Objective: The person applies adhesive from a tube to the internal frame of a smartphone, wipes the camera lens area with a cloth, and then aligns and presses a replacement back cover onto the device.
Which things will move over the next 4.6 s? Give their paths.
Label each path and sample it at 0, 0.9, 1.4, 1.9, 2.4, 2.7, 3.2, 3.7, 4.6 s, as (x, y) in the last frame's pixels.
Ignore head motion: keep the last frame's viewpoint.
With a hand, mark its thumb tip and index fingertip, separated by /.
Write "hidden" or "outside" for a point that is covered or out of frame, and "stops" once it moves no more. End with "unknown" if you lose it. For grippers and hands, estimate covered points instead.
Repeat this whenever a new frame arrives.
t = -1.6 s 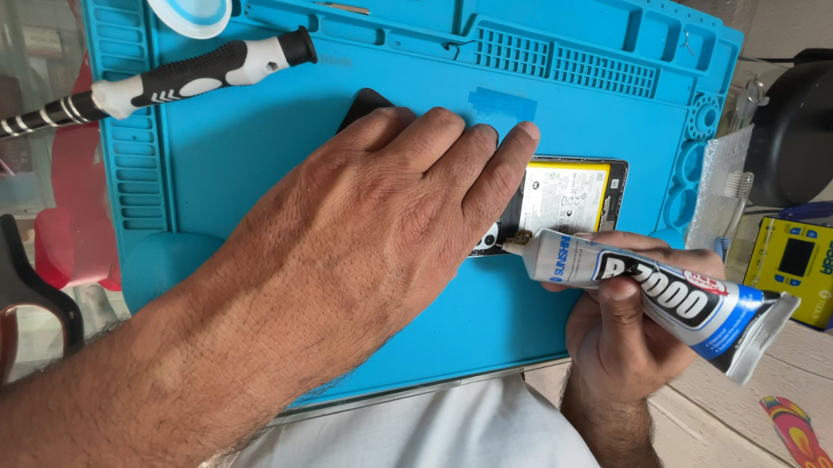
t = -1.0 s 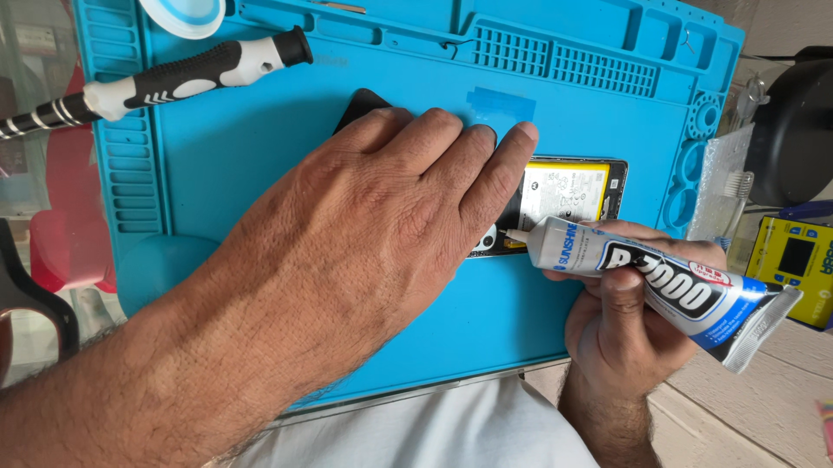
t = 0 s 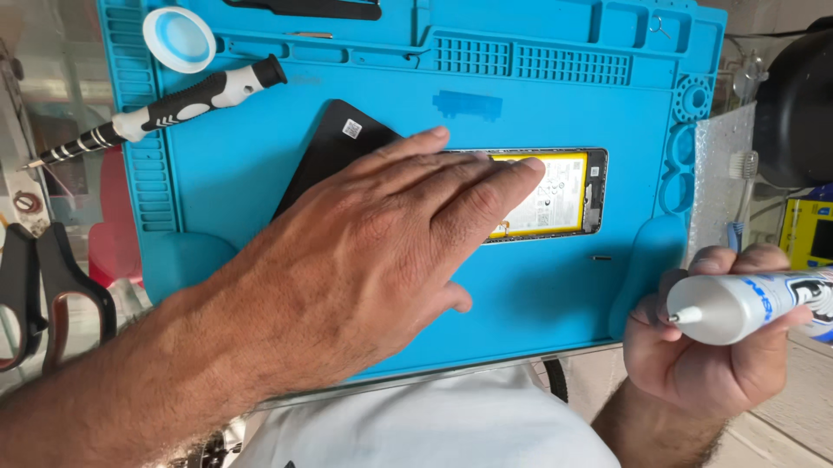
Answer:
B-7000 adhesive tube: (774, 302) (789, 339) (610, 417) outside outside outside outside outside outside
small white tube cap: hidden (133, 305) (133, 305) (133, 305) (166, 293) (176, 278) outside outside outside
left hand: (461, 318)/(531, 178) (509, 340)/(510, 325) outside/(612, 391) outside outside outside outside outside outside
right hand: (797, 318)/(757, 270) outside/(756, 316) outside/(625, 408) (422, 462)/(409, 447) (164, 274)/(147, 298) (205, 250)/(186, 273) outside outside outside

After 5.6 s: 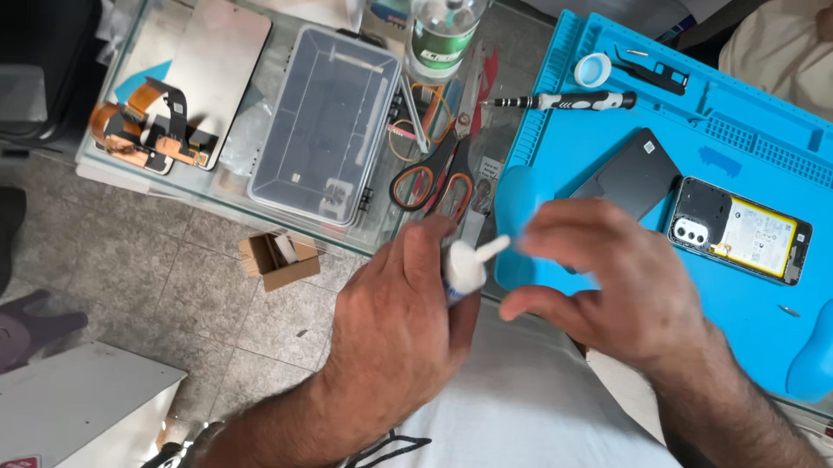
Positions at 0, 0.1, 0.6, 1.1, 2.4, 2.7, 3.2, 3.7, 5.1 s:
B-7000 adhesive tube: (458, 270) (464, 219) (441, 170) (410, 213) stops
small white tube cap: (493, 247) (488, 187) (476, 126) hidden hidden hidden hidden hidden hidden
left hand: (473, 290)/(451, 239) (480, 241)/(456, 186) (497, 181)/(485, 121) outside/(698, 454) outside outside outside outside (183, 451)/(188, 450)
right hand: (517, 312)/(526, 256) (574, 305)/(614, 284) (670, 403)/(670, 395) (623, 429)/(611, 398) outside outside outside (500, 398)/(499, 397) (410, 348)/(429, 356)

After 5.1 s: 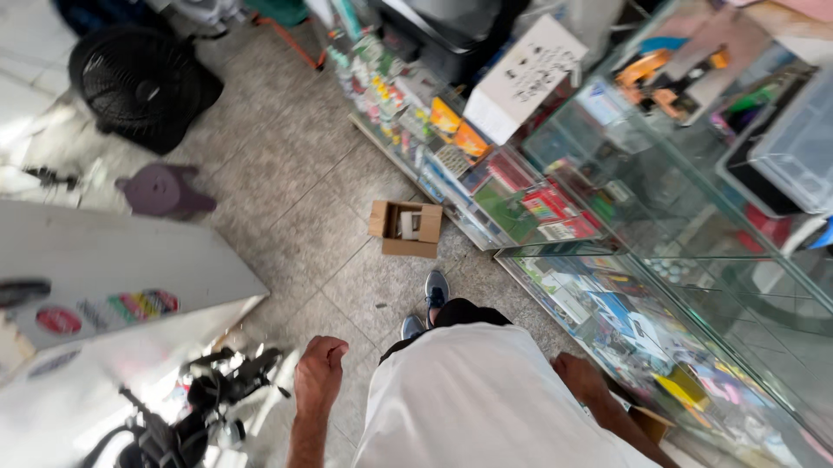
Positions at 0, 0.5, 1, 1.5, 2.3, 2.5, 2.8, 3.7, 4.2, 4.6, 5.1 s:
left hand: (340, 356)/(345, 358) (375, 277)/(368, 280) (434, 263)/(408, 265) (447, 348)/(447, 359) (383, 397)/(379, 400) (375, 388)/(359, 394) (409, 343)/(383, 351) (656, 342)/(653, 343) (486, 429)/(489, 443) outside outside
right hand: (549, 361)/(560, 378) (538, 363)/(534, 382) outside outside outside outside outside (662, 440)/(661, 442) unknown

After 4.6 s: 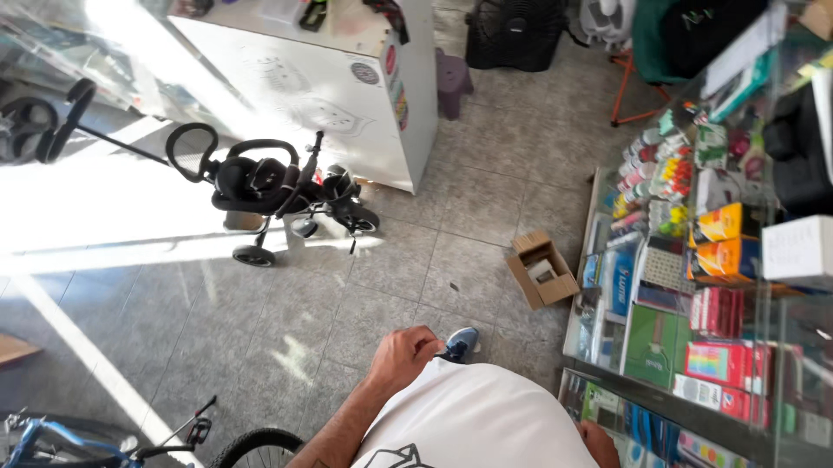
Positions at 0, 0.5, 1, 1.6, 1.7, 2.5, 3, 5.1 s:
left hand: (442, 349)/(434, 359) (428, 336)/(421, 345) (432, 348)/(423, 359) (435, 352)/(424, 367) (436, 340)/(419, 355) (459, 121)/(463, 132) (603, 29)/(588, 22) unknown
right hand: (572, 431)/(581, 444) (569, 386)/(569, 396) (571, 401)/(585, 407) (580, 396)/(582, 413) (581, 396)/(585, 418) (537, 317)/(535, 321) (575, 227)/(577, 232) (518, 19)/(510, 24)

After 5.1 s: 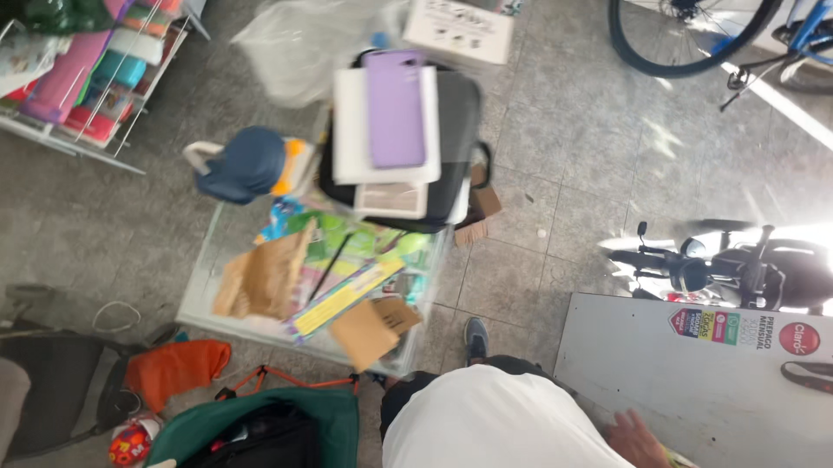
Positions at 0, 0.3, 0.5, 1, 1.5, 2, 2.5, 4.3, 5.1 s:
green microfiber cloth: hidden (656, 410) (663, 356) (697, 189) (704, 11) outside outside outside hidden
right hand: (613, 451)/(615, 448) (655, 396)/(644, 397) (669, 336)/(654, 324) (701, 190)/(706, 189) (736, 59)/(743, 41) outside outside outside unknown

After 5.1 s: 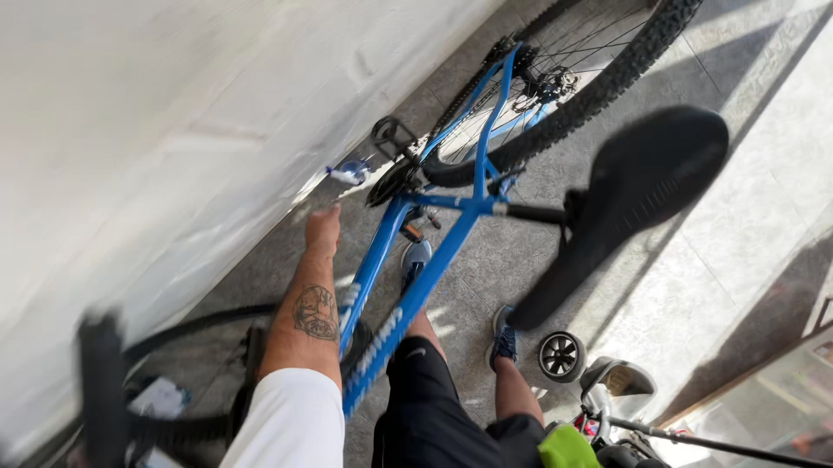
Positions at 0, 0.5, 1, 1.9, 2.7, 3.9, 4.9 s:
blue spray bottle with white trigger head: (349, 173) (348, 180) (316, 268) outside outside outside outside
left hand: (340, 210)/(343, 226) (341, 197)/(339, 203) (321, 282)/(306, 287) outside outside outside outside

